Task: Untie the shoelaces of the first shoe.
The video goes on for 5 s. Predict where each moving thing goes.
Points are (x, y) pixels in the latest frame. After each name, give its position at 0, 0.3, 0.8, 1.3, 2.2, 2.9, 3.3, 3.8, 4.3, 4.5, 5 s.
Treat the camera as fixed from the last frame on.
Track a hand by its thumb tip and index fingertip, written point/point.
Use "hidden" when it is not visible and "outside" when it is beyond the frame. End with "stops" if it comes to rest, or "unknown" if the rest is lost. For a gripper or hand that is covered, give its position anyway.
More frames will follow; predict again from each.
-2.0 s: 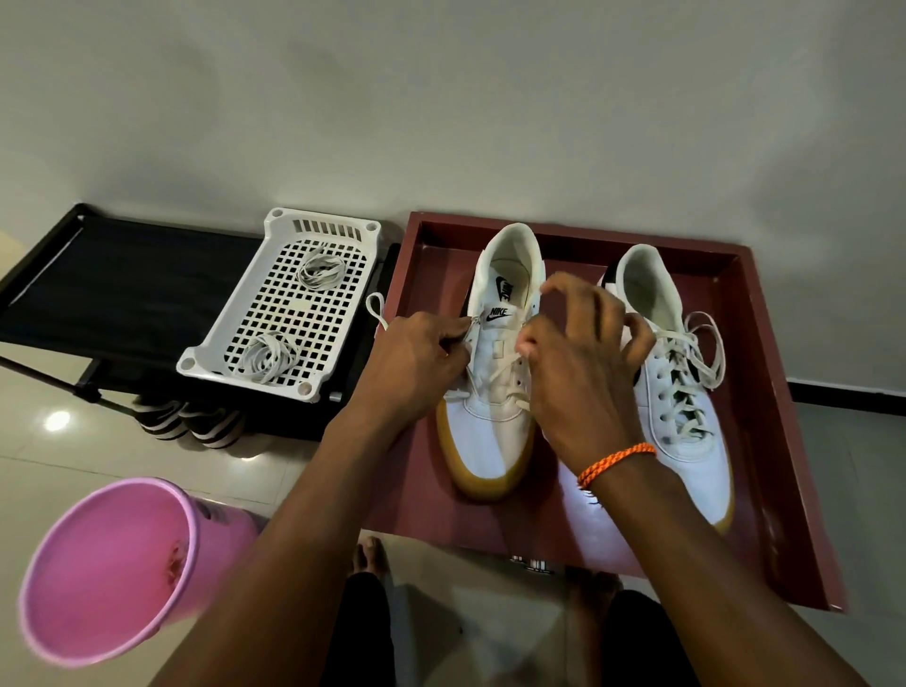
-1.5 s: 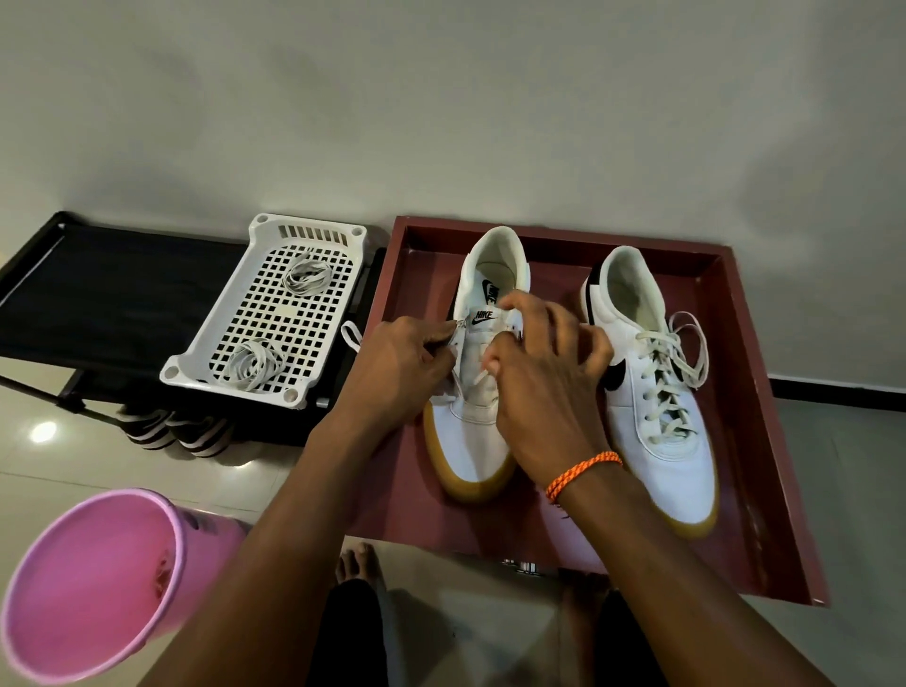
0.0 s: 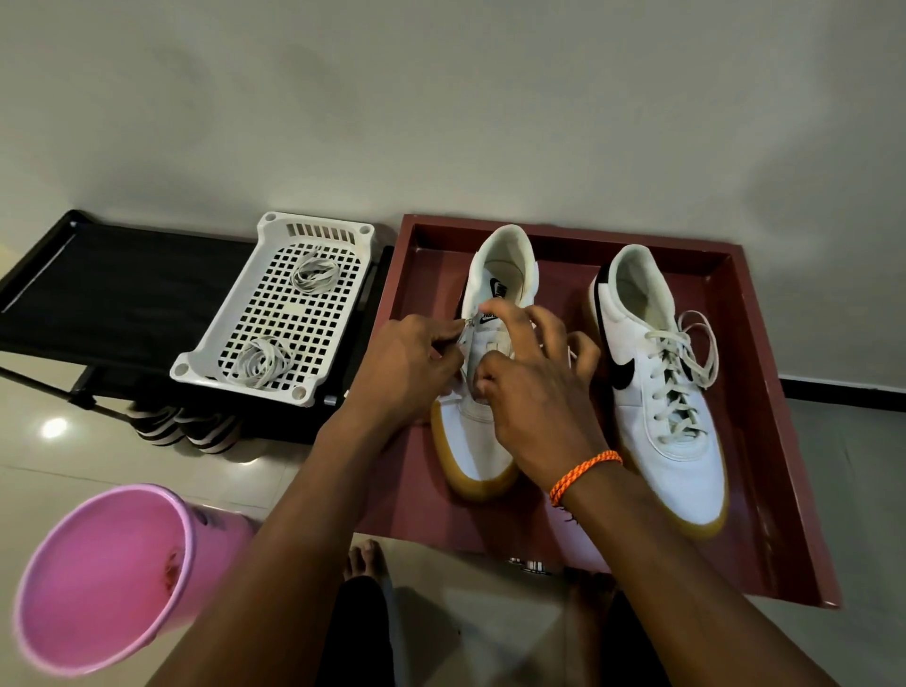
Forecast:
white sneaker with gum sole: (481, 365) (492, 366) (488, 366) (487, 366) (483, 365) (482, 367) (481, 365) (480, 368) (475, 372) (473, 382) (480, 376)
white shoelace: (473, 380) (505, 374) (500, 373) (493, 375) (498, 380) (576, 351) (575, 351) (499, 351) (539, 398) (536, 418) (550, 394)
left hand: (455, 342)/(475, 342) (455, 344)/(474, 344) (453, 342)/(473, 340) (454, 342)/(471, 346) (453, 344)/(478, 339) (455, 341)/(473, 347) (454, 342)/(471, 348) (446, 347)/(462, 349) (441, 350)/(441, 354) (445, 364)/(451, 344) (474, 428)/(486, 382)
right hand: (492, 396)/(485, 401) (524, 351)/(513, 349) (524, 350)/(516, 346) (510, 368)/(503, 366) (487, 385)/(488, 390) (505, 378)/(498, 362) (503, 377)/(501, 349) (510, 342)/(509, 322) (575, 324)/(586, 306) (551, 349)/(534, 345) (497, 466)/(489, 459)

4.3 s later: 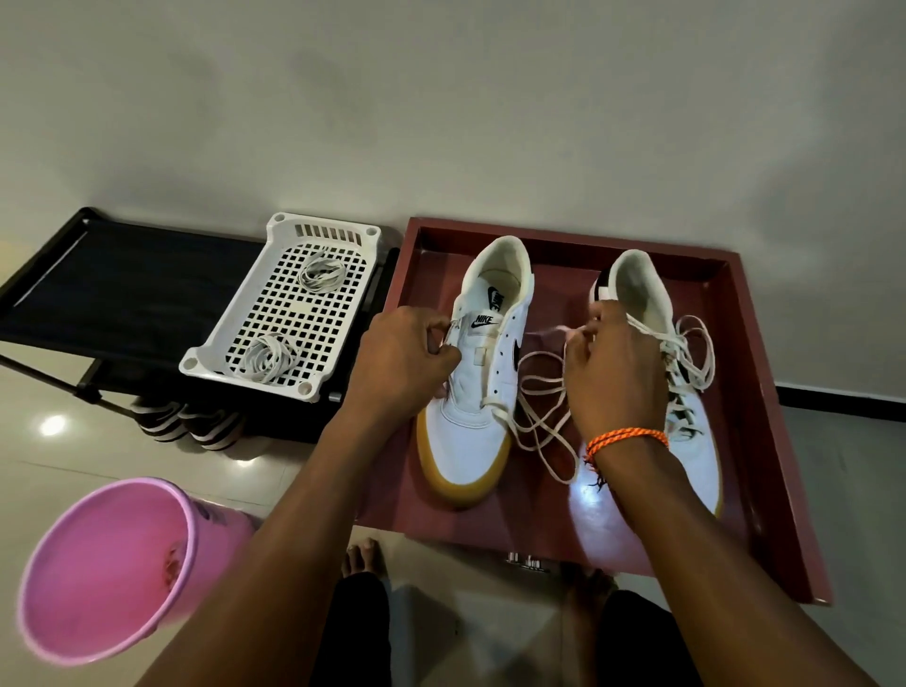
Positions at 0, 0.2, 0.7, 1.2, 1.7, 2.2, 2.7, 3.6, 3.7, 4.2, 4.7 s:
white shoelace: (539, 397) (536, 414) (550, 392) (536, 375) (495, 372) (510, 376) (508, 371) (510, 371) (511, 372) (508, 368) (504, 367)
left hand: (445, 348)/(445, 352) (449, 360)/(455, 342) (476, 423)/(489, 379) (482, 400)/(483, 411) (424, 362)/(417, 351) (485, 403)/(485, 405) (484, 403)/(493, 396) (466, 371)/(469, 375) (456, 368)/(464, 363) (464, 374)/(475, 375) (478, 394)/(490, 392)
right hand: (575, 325)/(586, 308) (551, 348)/(535, 344) (498, 461)/(490, 455) (481, 432)/(493, 364) (487, 443)/(504, 371) (496, 445)/(503, 379) (499, 448)/(501, 379) (500, 445)/(505, 384) stops

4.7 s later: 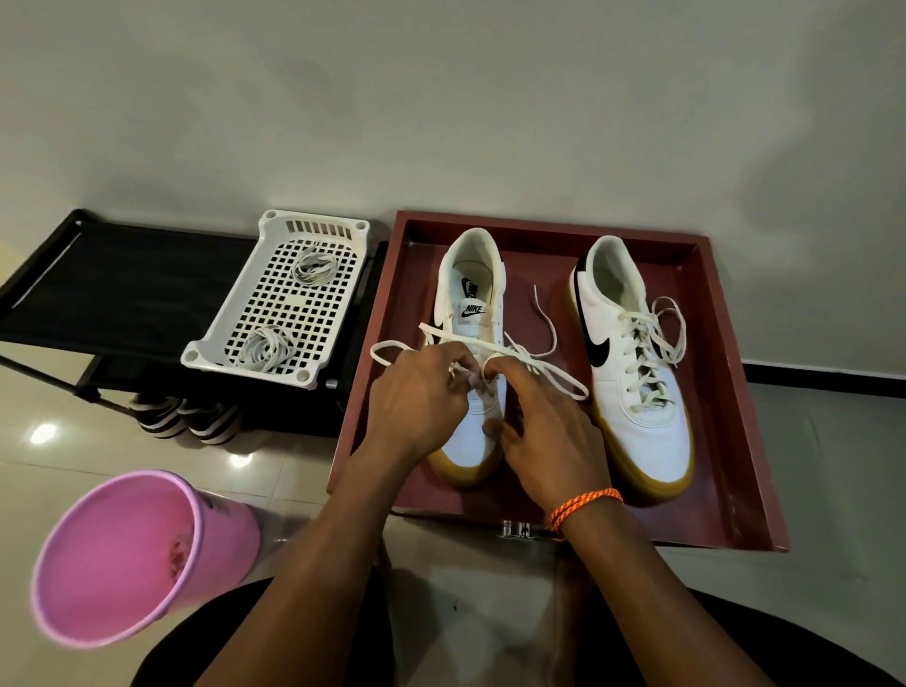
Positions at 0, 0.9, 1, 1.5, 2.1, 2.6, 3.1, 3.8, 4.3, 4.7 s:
white shoelace: (488, 347) (476, 341) (474, 342) (464, 340) (454, 340) (445, 333) (425, 335) (446, 327) (427, 327) (492, 344)
left hand: (466, 374)/(477, 371) (468, 378)/(488, 371) (474, 382)/(482, 383) (475, 382)/(484, 382) (476, 379)/(481, 376) (473, 382)/(479, 377) (468, 376)/(482, 366) (391, 356)/(393, 332) (503, 352)/(502, 357) (443, 346)/(439, 322)
right hand: (491, 418)/(491, 363) (494, 419)/(493, 363) (496, 419)/(492, 363) (492, 418)/(492, 360) (495, 420)/(491, 364) (492, 419)/(491, 363) (499, 418)/(492, 360) (502, 407)/(495, 368) (497, 366)/(499, 333) (600, 361)/(601, 374)

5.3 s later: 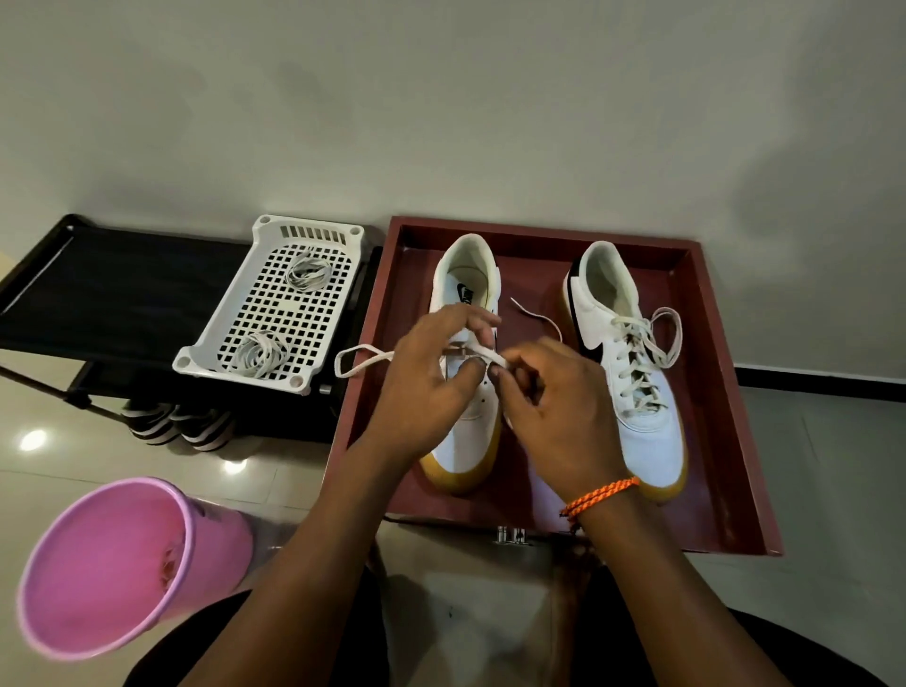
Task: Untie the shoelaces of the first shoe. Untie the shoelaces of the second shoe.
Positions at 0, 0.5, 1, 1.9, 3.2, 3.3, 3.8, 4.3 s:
white sneaker with gum sole: (463, 363) (463, 363) (463, 363) (463, 363) (463, 363) (463, 363) (463, 363) (417, 347)
white shoelace: (481, 353) (586, 322) (472, 351) (264, 360) hidden hidden hidden hidden
left hand: (477, 359)/(493, 340) (455, 331)/(479, 339) (474, 341)/(467, 336) (244, 408)/(245, 429) (86, 471)/(112, 453) (118, 431)/(152, 419) (432, 344)/(453, 342) (457, 297)/(474, 290)
right hand: (496, 367)/(496, 368) (732, 302)/(712, 309) (472, 374)/(465, 357) (265, 370)/(256, 367) (116, 451)/(93, 461) (154, 420)/(131, 430) (471, 363)/(459, 345) (477, 370)/(457, 339)

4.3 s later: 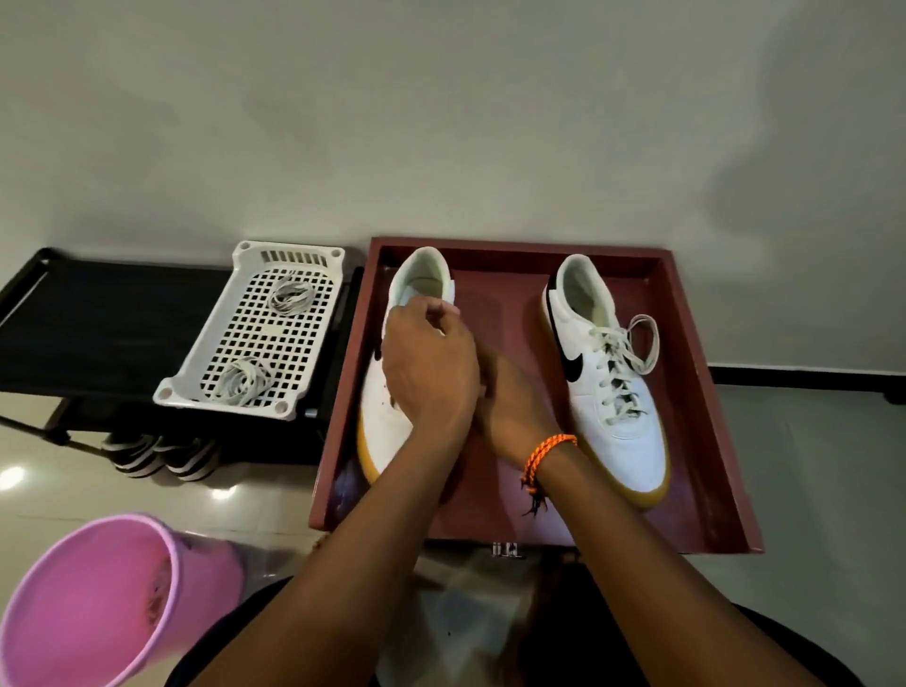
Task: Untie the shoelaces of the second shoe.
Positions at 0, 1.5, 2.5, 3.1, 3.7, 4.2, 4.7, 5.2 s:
white sneaker with gum sole: (606, 380) (606, 380) (542, 396) stops
white shoelace: (624, 356) (543, 335) (552, 351) stops
left hand: (440, 316)/(456, 308) (462, 275)/(492, 285) (549, 336)/(544, 323) (542, 338)/(548, 332) (543, 323)/(548, 333) (551, 327)/(551, 333) (554, 328)/(554, 330) (539, 308)/(550, 309)
right hand: (462, 387)/(442, 356) (597, 309)/(594, 317) (543, 350)/(547, 320) (548, 354)/(558, 329) (552, 357)/(558, 316) stops

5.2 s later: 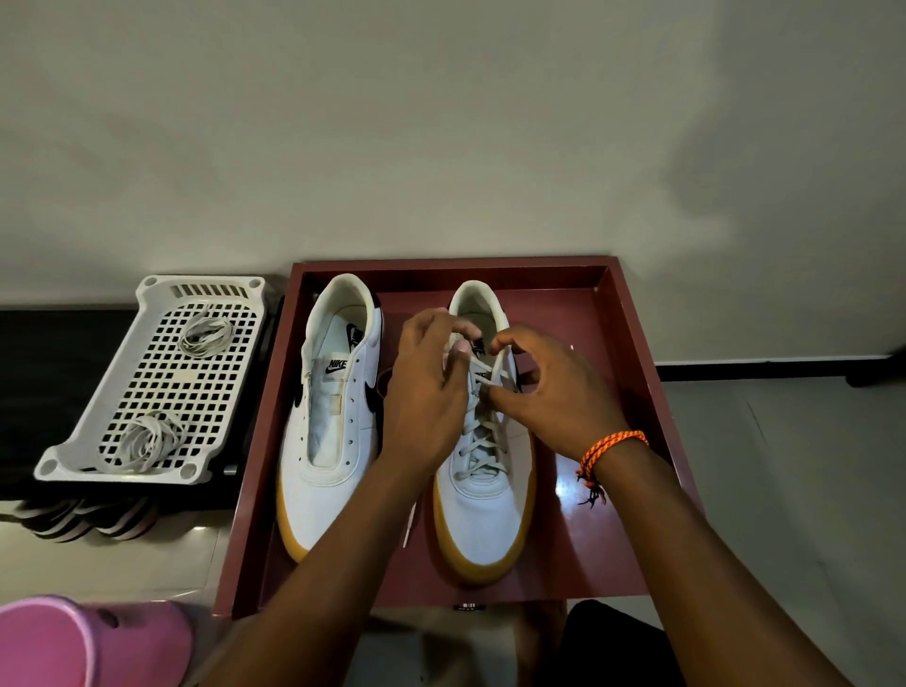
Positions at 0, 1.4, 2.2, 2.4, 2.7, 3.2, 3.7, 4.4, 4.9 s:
white shoelace: (486, 380) (490, 382) (483, 378) (496, 380) (482, 376) (461, 380) (457, 390) (474, 390) (471, 389)
left hand: (465, 340)/(479, 338) (476, 359)/(480, 371) (456, 330)/(469, 324) (486, 365)/(492, 367) (460, 331)/(479, 348) (420, 321)/(428, 302) (471, 395)/(472, 349) (491, 401)/(472, 354) (492, 401)/(472, 354)
right hand: (489, 386)/(492, 348) (487, 393)/(489, 352) (484, 391)/(494, 351) (487, 389)/(492, 350) (483, 387)/(493, 349) (480, 390)/(474, 371) (477, 387)/(467, 373) (489, 362)/(485, 386) (487, 351)/(482, 355)

